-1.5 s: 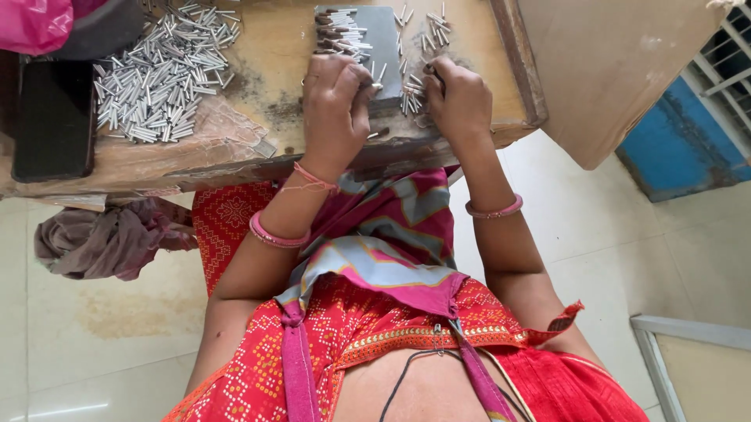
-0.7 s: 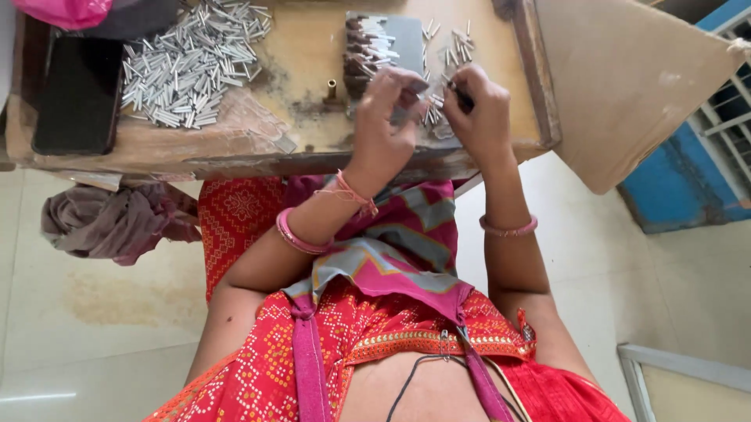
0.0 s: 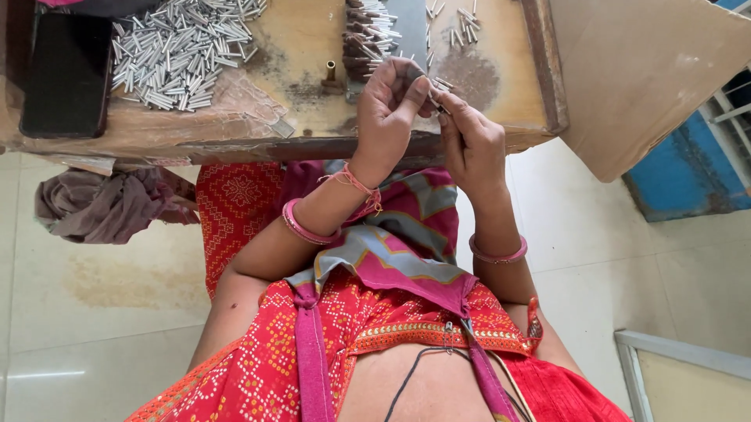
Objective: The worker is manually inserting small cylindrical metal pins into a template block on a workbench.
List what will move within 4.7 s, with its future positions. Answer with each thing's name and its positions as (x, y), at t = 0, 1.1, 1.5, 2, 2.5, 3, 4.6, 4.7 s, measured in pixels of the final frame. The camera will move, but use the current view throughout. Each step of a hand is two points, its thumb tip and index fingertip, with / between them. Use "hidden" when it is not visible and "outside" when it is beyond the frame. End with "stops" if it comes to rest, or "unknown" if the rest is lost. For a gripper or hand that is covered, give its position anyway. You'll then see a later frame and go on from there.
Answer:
thin black hand tool: (442, 110) (474, 155) (476, 151) (466, 78) (494, 89) (467, 88) (493, 80) (560, 77)
bundle of metal pins with brown bristle tips: (368, 35) (368, 35) (368, 35) (385, 35) (367, 35) (367, 35) (389, 46) (387, 45)
left hand: (423, 78)/(421, 78) (440, 126)/(438, 124) (444, 135)/(443, 123) (380, 49)/(383, 38) (449, 71)/(444, 58) (438, 62)/(436, 61) (385, 46)/(385, 36) (381, 43)/(379, 32)
right hand: (448, 111)/(440, 87) (446, 143)/(455, 143) (453, 139)/(457, 141) (456, 79)/(463, 76) (456, 78)/(465, 80) (457, 89)/(454, 64) (475, 77)/(484, 65) (455, 90)/(461, 79)

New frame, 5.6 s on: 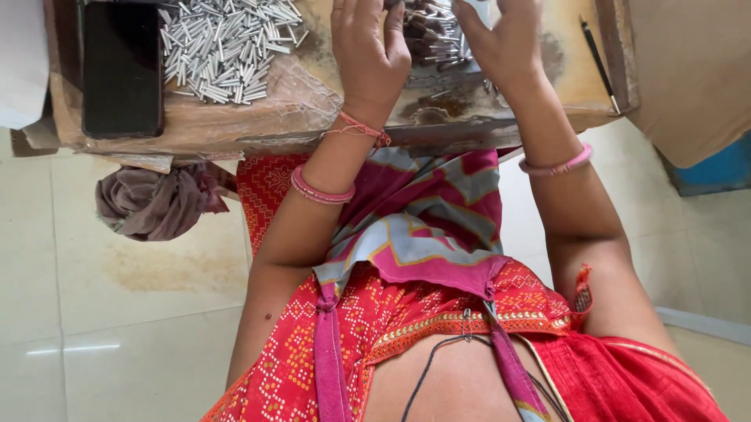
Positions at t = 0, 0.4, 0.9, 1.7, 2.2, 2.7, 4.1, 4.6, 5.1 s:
bundle of metal pins with brown bristle tips: (432, 30) (435, 30) (441, 18) (444, 17) (439, 17) (439, 20) (453, 21) (447, 13) (446, 17)
single metal pin with brown tip: (441, 109) (450, 105) outside hidden hidden hidden hidden hidden hidden
left hand: (397, 5)/outside (405, 9)/(400, 5) (413, 9)/(412, 6) (417, 11)/(415, 6) (416, 11)/(416, 6) (414, 11)/(413, 7) (459, 60)/outside (441, 54)/outside (433, 52)/outside
right hand: (467, 10)/(470, 1) (454, 105)/(453, 97) outside (482, 23)/(481, 14) (490, 54)/(469, 41) (496, 63)/(497, 55) outside outside (471, 34)/(474, 25)

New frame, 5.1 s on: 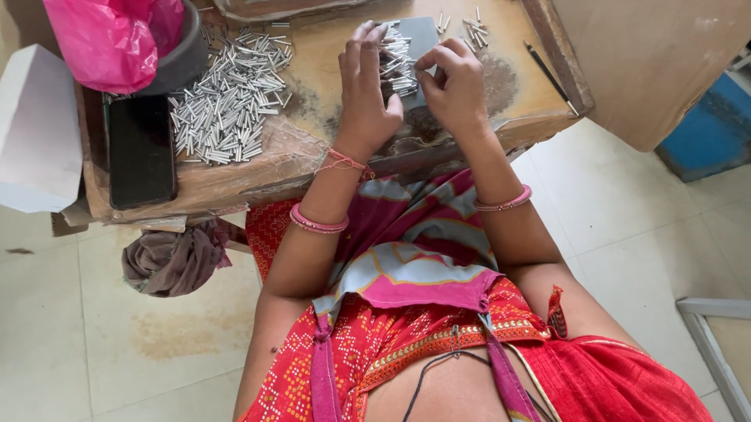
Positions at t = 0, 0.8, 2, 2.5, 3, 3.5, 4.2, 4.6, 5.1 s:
bundle of metal pins with brown bristle tips: (397, 62) (399, 60) (394, 59) (400, 57) (407, 54) (408, 54) (411, 54) (410, 59) (407, 61)
left hand: (388, 92)/(382, 27) (397, 88)/(383, 26) outside (382, 4)/outside (391, 22)/(397, 14) (388, 24)/(397, 16) (393, 27)/(400, 16) (394, 12)/(395, 18) (386, 35)/(393, 21)
right hand: (420, 73)/(420, 65) (405, 29)/(403, 20) (392, 3)/(384, 3) outside (431, 28)/(427, 19) (426, 43)/(417, 31) (426, 29)/(423, 23) (412, 26)/(409, 19) (431, 50)/(421, 44)

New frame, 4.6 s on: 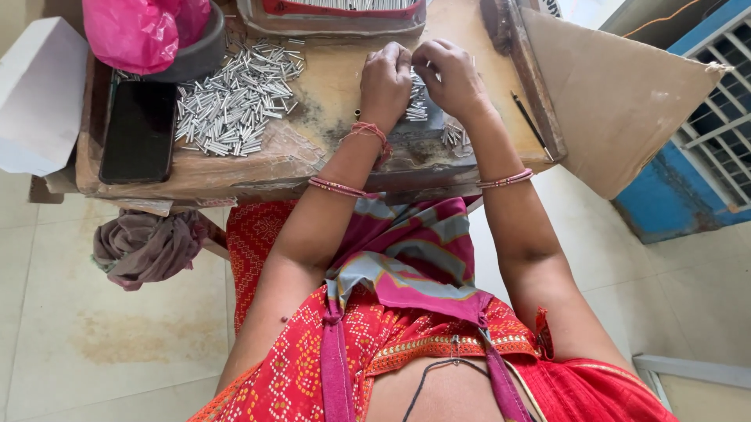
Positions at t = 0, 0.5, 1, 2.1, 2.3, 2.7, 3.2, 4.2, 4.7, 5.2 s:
bundle of metal pins with brown bristle tips: (415, 95) (412, 97) (414, 99) (416, 98) (417, 84) (421, 93) (427, 101) (430, 112) (441, 114) (427, 151)
left hand: (406, 53)/(405, 58) (396, 71)/(404, 60) (405, 40)/(403, 53) (436, 139)/(424, 55) (424, 117)/(417, 54) (415, 87)/(419, 80) (422, 154)/(416, 60) (425, 147)/(426, 71) (435, 138)/(437, 80) (441, 162)/(439, 149)
right hand: (422, 67)/(420, 61) (436, 90)/(428, 83) (424, 74)/(420, 69) (458, 32)/(425, 22) (459, 37)/(431, 27) (458, 37)/(429, 26) (473, 49)/(442, 25) (462, 69)/(442, 46) (467, 64)/(448, 42) (482, 80)/(452, 63)

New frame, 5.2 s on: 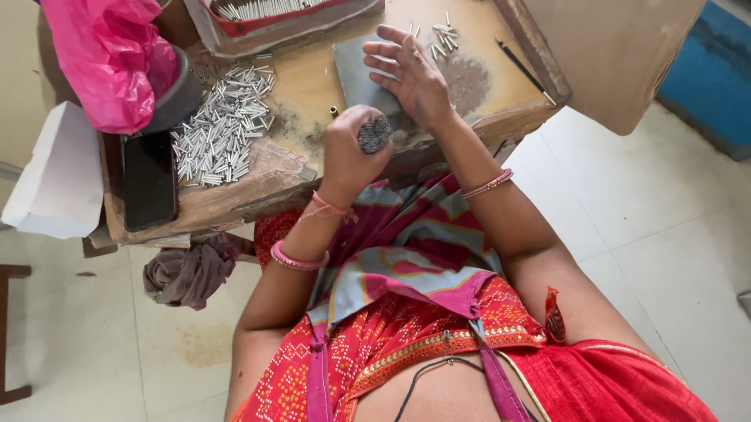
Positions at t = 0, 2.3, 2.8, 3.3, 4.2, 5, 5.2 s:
bundle of metal pins with brown bristle tips: (373, 135) (359, 232) (364, 230) (376, 225) (402, 251) (404, 252) (384, 246)
left hand: (391, 142)/(384, 130) (378, 241)/(381, 238) (381, 242)/(383, 232) (390, 236)/(392, 231) (421, 244)/(428, 239) (413, 244)/(423, 244) (403, 253)/(409, 247)

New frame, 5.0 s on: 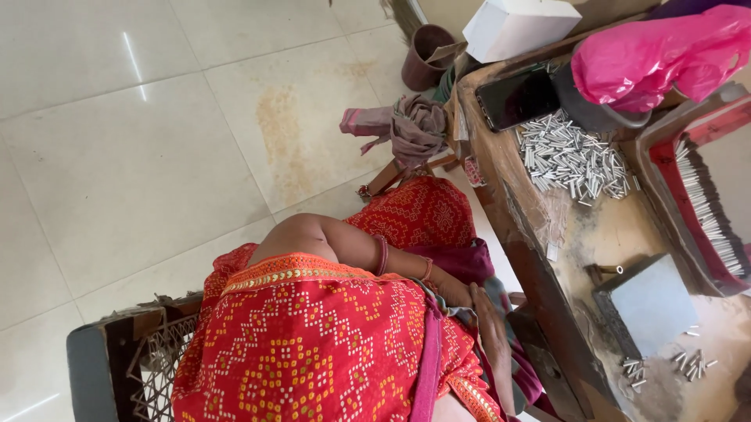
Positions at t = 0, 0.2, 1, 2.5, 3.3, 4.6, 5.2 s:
bundle of metal pins with brown bristle tips: (476, 326) (494, 315) (672, 255) (682, 247) (685, 268) (564, 335) (623, 364)
left hand: (474, 326)/(476, 335) (473, 324)/(477, 327) (661, 266)/(667, 256) (663, 248)/(670, 249) (665, 276)/(663, 263) (574, 370)/(583, 349) (602, 322)/(653, 317)
right hand: (476, 321)/(479, 291) (502, 319)/(510, 301) (672, 383)/(669, 376) (678, 391)/(675, 383) (665, 388)/(663, 380) (704, 391)/(710, 375) (609, 277)/(649, 258)

